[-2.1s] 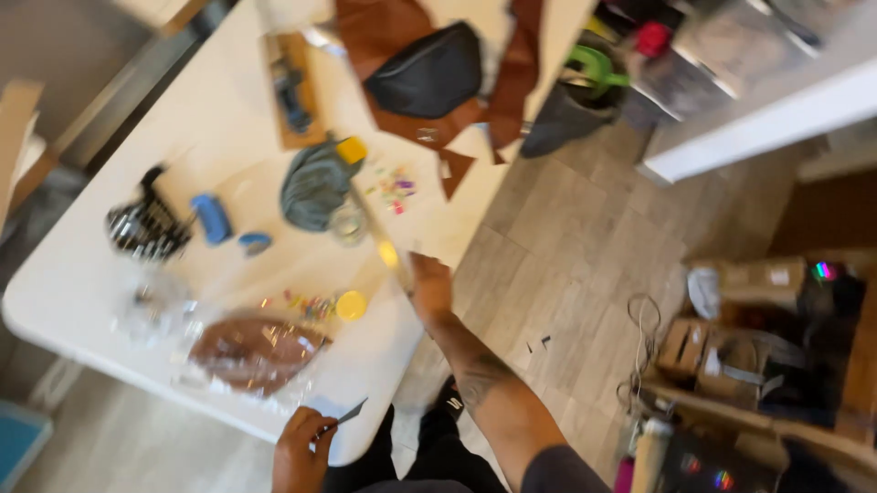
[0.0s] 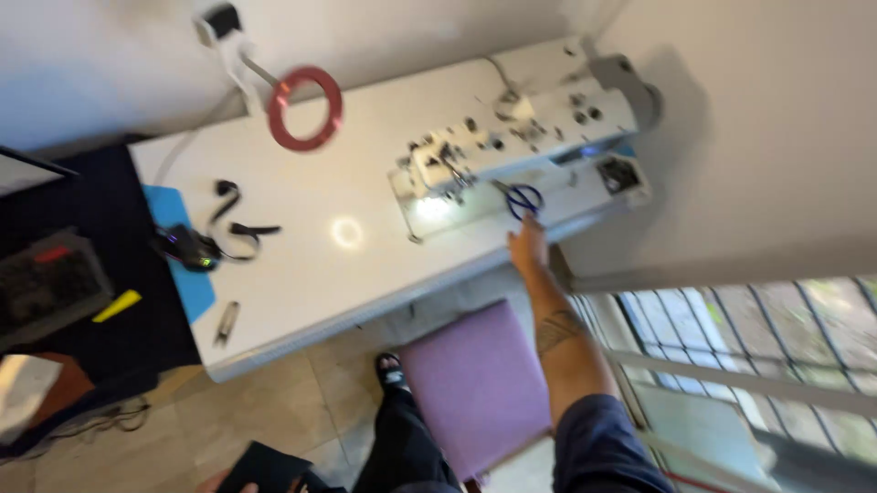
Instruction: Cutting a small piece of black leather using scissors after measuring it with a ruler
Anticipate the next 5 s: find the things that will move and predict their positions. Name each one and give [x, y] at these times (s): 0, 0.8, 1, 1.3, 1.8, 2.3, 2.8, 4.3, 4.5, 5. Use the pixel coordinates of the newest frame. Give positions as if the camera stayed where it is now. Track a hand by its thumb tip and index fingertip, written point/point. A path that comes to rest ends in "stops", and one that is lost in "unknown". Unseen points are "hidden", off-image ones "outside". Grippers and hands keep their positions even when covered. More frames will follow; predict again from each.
blue-handled scissors: [517, 197] [458, 288] [317, 407] outside outside outside outside outside outside outside
small black leather piece: [267, 470] outside outside outside hidden hidden hidden hidden outside outside
left hand: [258, 480]/[253, 464] outside outside outside unknown
right hand: [510, 230]/[526, 210] [458, 291]/[449, 282] [331, 448]/[306, 407] outside outside outside outside outside outside outside

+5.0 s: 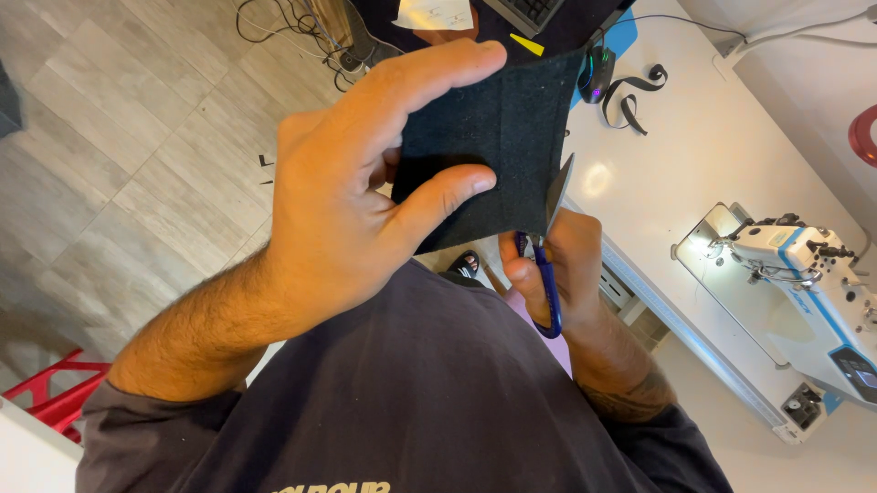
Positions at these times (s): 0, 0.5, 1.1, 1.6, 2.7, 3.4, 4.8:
blue-handled scissors: [541, 246] [538, 241] [541, 250] [549, 245] [544, 270] [545, 249] [598, 203]
small black leather piece: [491, 147] [485, 150] [489, 166] [494, 193] [485, 237] [488, 250] [455, 263]
left hand: [497, 165]/[478, 59] [491, 167]/[475, 63] [493, 181]/[480, 78] [495, 208]/[489, 113] [488, 242]/[469, 136] [494, 254]/[488, 167] [454, 287]/[515, 126]
right hand: [513, 263]/[511, 273] [504, 258]/[510, 272] [497, 255]/[520, 270] [504, 257]/[528, 266] [489, 307]/[514, 277] [508, 268]/[513, 273] [537, 272]/[527, 181]

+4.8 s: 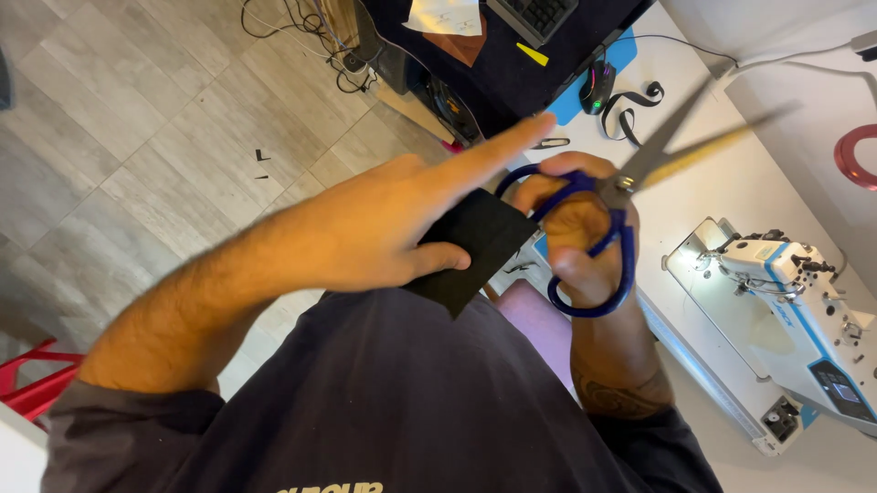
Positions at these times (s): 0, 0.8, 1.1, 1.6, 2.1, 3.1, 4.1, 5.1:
blue-handled scissors: [617, 192] [563, 225] [516, 257] [495, 255] [496, 243] [494, 238] [490, 249] [490, 257]
small black leather piece: [473, 246] [470, 144] [437, 120] [480, 128] [476, 129] [474, 119] [467, 133] [469, 157]
left hand: [469, 272]/[541, 114] [466, 181]/[468, 200] [439, 156]/[445, 174] [466, 174]/[459, 78] [468, 169]/[453, 68] [465, 164]/[451, 65] [463, 183]/[450, 80] [453, 181]/[420, 76]
right hand: [555, 256]/[546, 170] [490, 219]/[531, 185] [490, 284]/[471, 269] [479, 281]/[458, 252] [478, 276]/[455, 239] [475, 261]/[456, 238] [466, 262]/[462, 254] [464, 277]/[475, 281]

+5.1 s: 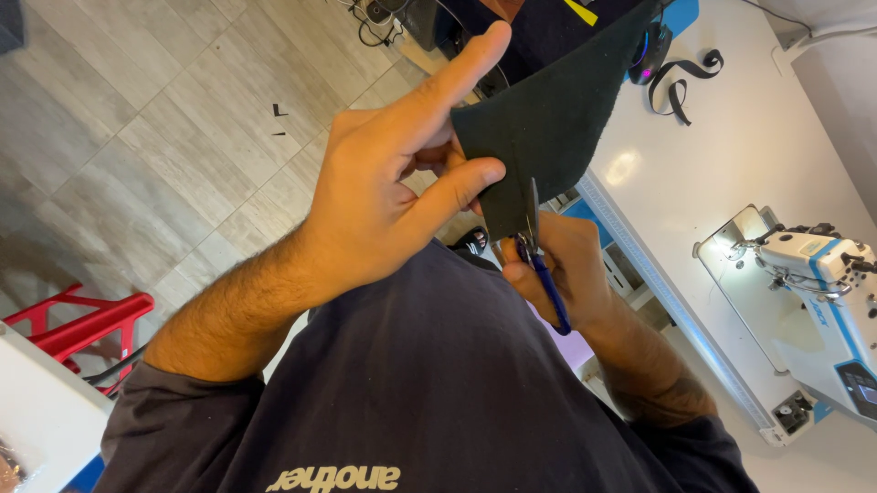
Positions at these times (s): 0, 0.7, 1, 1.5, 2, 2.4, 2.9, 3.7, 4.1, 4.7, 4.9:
small black leather piece: [530, 137] [528, 147] [522, 150] [499, 180] [508, 190] [506, 200] [506, 201] [500, 197] [504, 203] stops
left hand: [508, 163]/[485, 37] [507, 177]/[493, 62] [504, 180]/[489, 63] [505, 190]/[488, 76] [507, 174]/[487, 54] [512, 185]/[496, 65] [514, 183]/[506, 67] [511, 182]/[497, 65] [506, 161]/[488, 47] [505, 170]/[488, 59] [505, 171]/[489, 64]
right hand: [507, 267]/[514, 269] [505, 258]/[500, 250] [500, 252]/[480, 233] [497, 243]/[495, 256] [502, 275]/[511, 274] [501, 262]/[506, 259] [503, 260]/[518, 267] [495, 237]/[508, 264] [496, 247]/[502, 260] [498, 237]/[499, 253] [494, 230]/[498, 252]

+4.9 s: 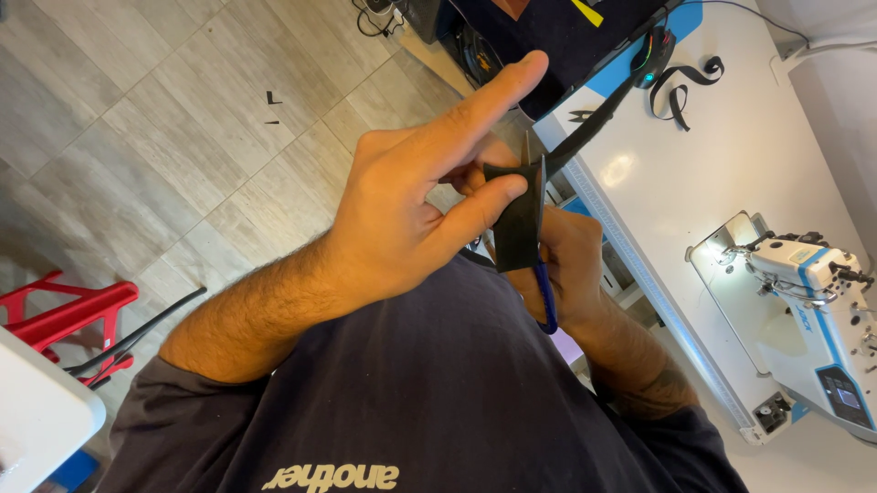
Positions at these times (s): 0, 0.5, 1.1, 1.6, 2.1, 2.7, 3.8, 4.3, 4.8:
blue-handled scissors: [540, 244] [535, 246] [534, 260] [589, 196] [411, 212] [277, 201] [460, 208] [457, 206] [454, 217]
small black leather piece: [518, 214] [510, 225] [506, 239] [363, 184] [24, 390] [193, 252] [392, 200] [377, 209] [374, 215]
left hand: [524, 177]/[519, 69] [520, 196]/[517, 62] [523, 229]/[520, 197] [373, 188]/[367, 180] [14, 398]/[6, 391] [188, 246]/[139, 132] [389, 179]/[384, 132] [369, 204]/[361, 155] [365, 233]/[335, 165]
right hand: [505, 235]/[508, 257] [504, 240]/[500, 258] [500, 254]/[521, 278] [577, 208]/[557, 188] [400, 214]/[411, 253] [250, 242]/[250, 199] [399, 212]/[433, 166] [386, 217]/[421, 172] [387, 231]/[422, 187]

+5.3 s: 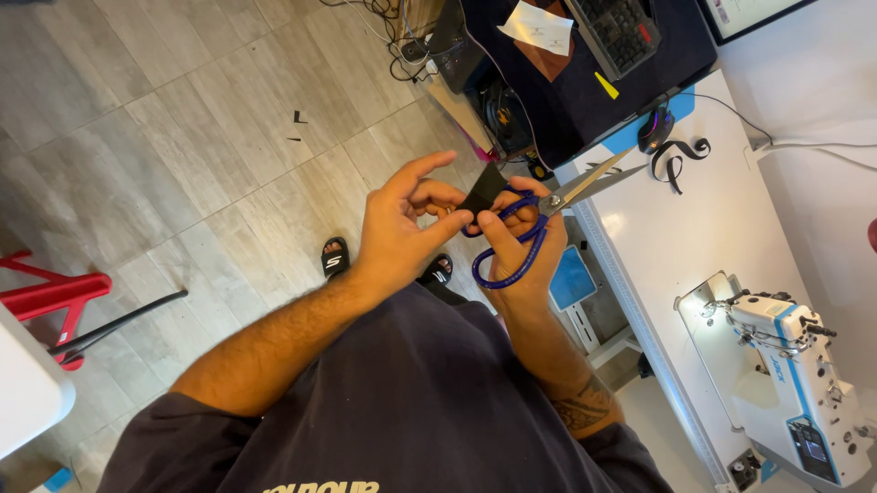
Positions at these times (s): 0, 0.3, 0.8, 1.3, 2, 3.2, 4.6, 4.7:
blue-handled scissors: [545, 208] [563, 206] [575, 205] [573, 204] [501, 262] [494, 245] stops
small black leather piece: [481, 193] [497, 204] [513, 195] [508, 190] [489, 172] [494, 197] [483, 198] [484, 198]
left hand: [472, 215]/[454, 152] [476, 218]/[484, 157] [494, 202]/[488, 141] [494, 206]/[485, 147] [474, 185]/[463, 156] [488, 213]/[479, 187] stops
right hand: [480, 212]/[516, 181] [496, 211]/[531, 180] [510, 201]/[548, 176] [509, 202]/[546, 174] [483, 289]/[472, 244] [465, 253]/[474, 260] [474, 245]/[469, 243] [473, 245]/[468, 246]

